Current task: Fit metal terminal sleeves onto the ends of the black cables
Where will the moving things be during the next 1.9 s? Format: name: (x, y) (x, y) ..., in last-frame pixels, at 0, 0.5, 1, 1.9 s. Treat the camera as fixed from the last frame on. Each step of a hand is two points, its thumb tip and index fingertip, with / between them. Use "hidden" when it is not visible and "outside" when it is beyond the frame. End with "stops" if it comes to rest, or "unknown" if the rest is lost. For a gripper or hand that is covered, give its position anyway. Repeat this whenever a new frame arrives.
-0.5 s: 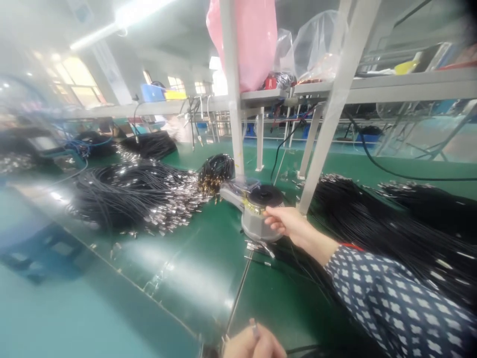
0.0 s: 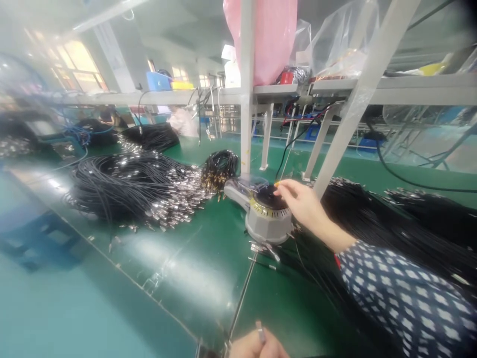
black cable with metal terminal: hidden hidden (265, 348) outside
small piece of yellow tape: (277, 185) (294, 307) outside hidden
right hand: (279, 191)/(274, 193) (291, 258)/(293, 308) (294, 320)/outside outside

